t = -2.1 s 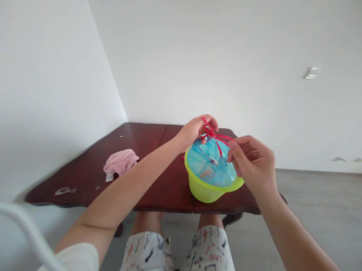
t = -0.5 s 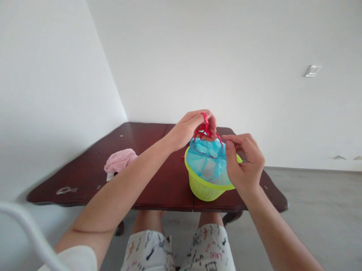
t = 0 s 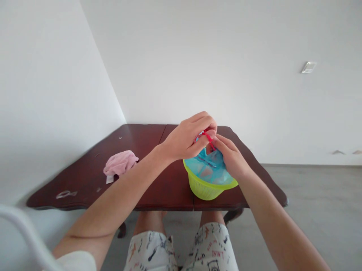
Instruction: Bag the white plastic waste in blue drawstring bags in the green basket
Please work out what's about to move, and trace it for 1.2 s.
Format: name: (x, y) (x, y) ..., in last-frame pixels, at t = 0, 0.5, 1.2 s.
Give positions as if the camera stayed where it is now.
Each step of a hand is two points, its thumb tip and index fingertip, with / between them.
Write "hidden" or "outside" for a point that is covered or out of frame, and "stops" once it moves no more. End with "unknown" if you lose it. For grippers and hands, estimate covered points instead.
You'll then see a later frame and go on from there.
left hand: (220, 132)/(216, 140) (222, 127)/(232, 134) (202, 145)/(206, 153)
right hand: (210, 136)/(207, 146) (218, 132)/(218, 139) (231, 132)/(233, 147)

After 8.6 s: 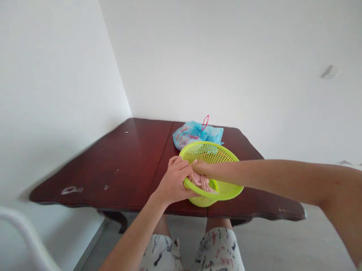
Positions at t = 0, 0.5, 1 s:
left hand: (204, 187)/(187, 182) (205, 187)/(187, 181) (207, 189)/(196, 174)

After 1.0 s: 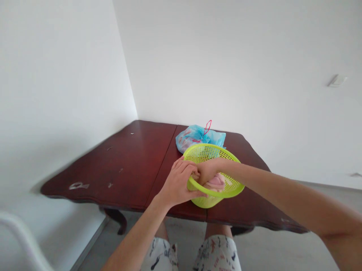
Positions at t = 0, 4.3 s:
left hand: (207, 192)/(197, 177) (189, 139)/(189, 140)

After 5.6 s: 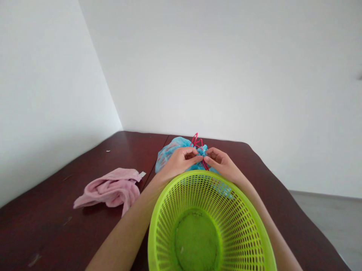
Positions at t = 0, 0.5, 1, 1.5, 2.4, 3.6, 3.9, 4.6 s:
thin blue drawstring bag: (203, 158) (202, 159) (202, 160) (203, 160) (207, 160) (209, 157) (209, 159) (213, 163)
left hand: (205, 157)/(199, 162) (193, 150)/(189, 155) (198, 161)/(195, 158) (193, 156)/(190, 157) (198, 156)/(192, 157) (156, 129)/(159, 136) (155, 127)/(160, 127) (165, 130)/(165, 129)
right hand: (204, 157)/(205, 158) (206, 153)/(210, 158) (203, 157)/(203, 160) (208, 151)/(208, 156) (214, 149)/(213, 149) (229, 146)/(234, 147) (229, 150)/(232, 144) (223, 148)/(226, 154)

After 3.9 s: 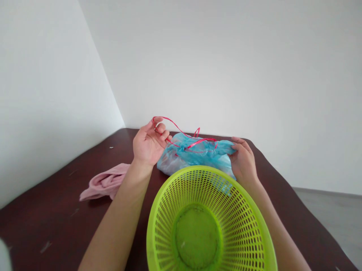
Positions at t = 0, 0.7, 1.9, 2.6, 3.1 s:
thin blue drawstring bag: (209, 154) (213, 158) (210, 155) (215, 157) (206, 164)
left hand: (155, 121)/(159, 121) (164, 124)/(165, 124) (172, 143)/(175, 142) (199, 153)/(197, 155) (201, 148)/(200, 149)
right hand: (230, 145)/(233, 140) (223, 143)/(226, 149) (232, 139)/(232, 151) (232, 144)/(225, 144) (208, 177)/(205, 179)

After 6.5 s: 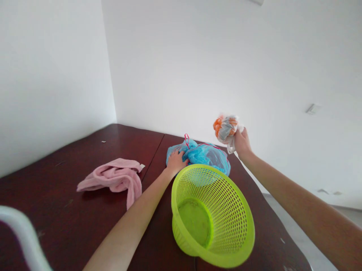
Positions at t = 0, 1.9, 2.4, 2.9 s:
thin blue drawstring bag: (210, 157) (232, 168) (245, 185) (275, 215)
white and orange crumpled plastic waste: (227, 130) (162, 151) stops
left hand: (188, 160)/(184, 154) (193, 158)/(192, 153) (163, 167)/(157, 165) outside
right hand: (233, 124)/(233, 129) (251, 165)/(252, 165) (256, 204)/(261, 204) (286, 240)/(285, 245)

